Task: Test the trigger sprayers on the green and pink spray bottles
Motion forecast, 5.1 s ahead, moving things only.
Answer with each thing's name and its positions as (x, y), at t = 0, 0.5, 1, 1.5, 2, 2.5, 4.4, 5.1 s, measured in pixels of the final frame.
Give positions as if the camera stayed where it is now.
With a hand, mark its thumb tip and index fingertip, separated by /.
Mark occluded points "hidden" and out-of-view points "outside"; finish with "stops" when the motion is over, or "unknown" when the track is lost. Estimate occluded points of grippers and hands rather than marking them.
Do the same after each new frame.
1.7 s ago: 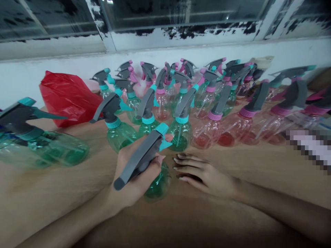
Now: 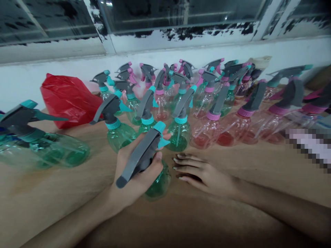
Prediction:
green spray bottle with grey and teal trigger: (151, 170) (151, 168) (130, 182) (71, 161) (79, 145) (82, 143) (91, 134) (91, 134)
green spray bottle with grey and teal trigger: (118, 132) (118, 132) (118, 132) (118, 132) (118, 136) (120, 138) hidden (166, 171)
left hand: (161, 154)/(166, 139) (163, 159)/(158, 150) (140, 181)/(138, 178) (75, 155)/(72, 151) (82, 137)/(80, 132) (84, 134)/(82, 131) unknown
right hand: (184, 180)/(175, 172) (184, 181)/(174, 172) (180, 180)/(170, 174) (130, 162)/(128, 144) (109, 147)/(123, 121) (106, 148)/(122, 128) (185, 199)/(174, 163) (185, 194)/(174, 164)

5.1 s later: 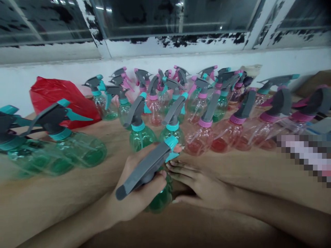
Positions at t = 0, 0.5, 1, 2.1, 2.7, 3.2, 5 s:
left hand: (162, 171)/(169, 168) (163, 174)/(181, 156) (163, 175)/(181, 156) unknown
right hand: (177, 206)/(167, 173) (178, 204)/(167, 172) (177, 197)/(170, 174) stops

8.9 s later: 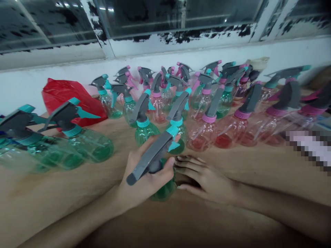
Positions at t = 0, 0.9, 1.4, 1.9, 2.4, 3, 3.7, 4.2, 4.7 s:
green spray bottle with grey and teal trigger: (159, 174) (144, 177) (110, 153) (112, 142) (114, 138) stops
green spray bottle with grey and teal trigger: (145, 130) (145, 130) (145, 130) (145, 133) (145, 138) (142, 179) (160, 189) (154, 177) (153, 175)
left hand: (171, 158)/(173, 143) (144, 177)/(145, 167) (111, 148)/(106, 138) (112, 137)/(115, 132) (114, 134)/(112, 123) (121, 182)/(108, 147) (167, 168)/(174, 156) (163, 158)/(172, 152) (161, 162)/(166, 159)
right hand: (182, 190)/(174, 169) (180, 180)/(169, 167) (145, 151)/(150, 127) (137, 141)/(149, 118) (136, 145)/(147, 127) (129, 206)/(153, 171) (146, 233)/(159, 172) (180, 199)/(175, 172) (183, 186)/(177, 177)

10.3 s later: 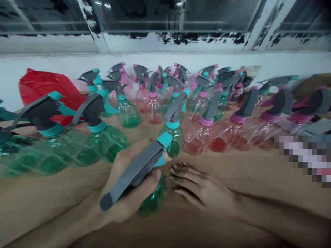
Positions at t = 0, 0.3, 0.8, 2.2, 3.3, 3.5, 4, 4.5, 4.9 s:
green spray bottle with grey and teal trigger: (144, 184) (147, 182) (147, 182) (148, 183) (133, 176) (132, 161) (136, 141) (135, 139) (133, 136)
left hand: (157, 172)/(167, 162) (159, 170)/(173, 150) (160, 165)/(172, 150) (162, 163)/(165, 142) (107, 193)/(97, 156) (91, 195)/(88, 169) (85, 202)/(91, 182) (104, 200)/(110, 187) (154, 164)/(156, 144)
right hand: (180, 193)/(170, 182) (181, 193)/(170, 181) (180, 193)/(170, 182) (180, 193)/(170, 181) (139, 193)/(146, 160) (136, 174)/(146, 150) (140, 152)/(150, 134) (141, 151)/(148, 127) (171, 189)/(171, 162)

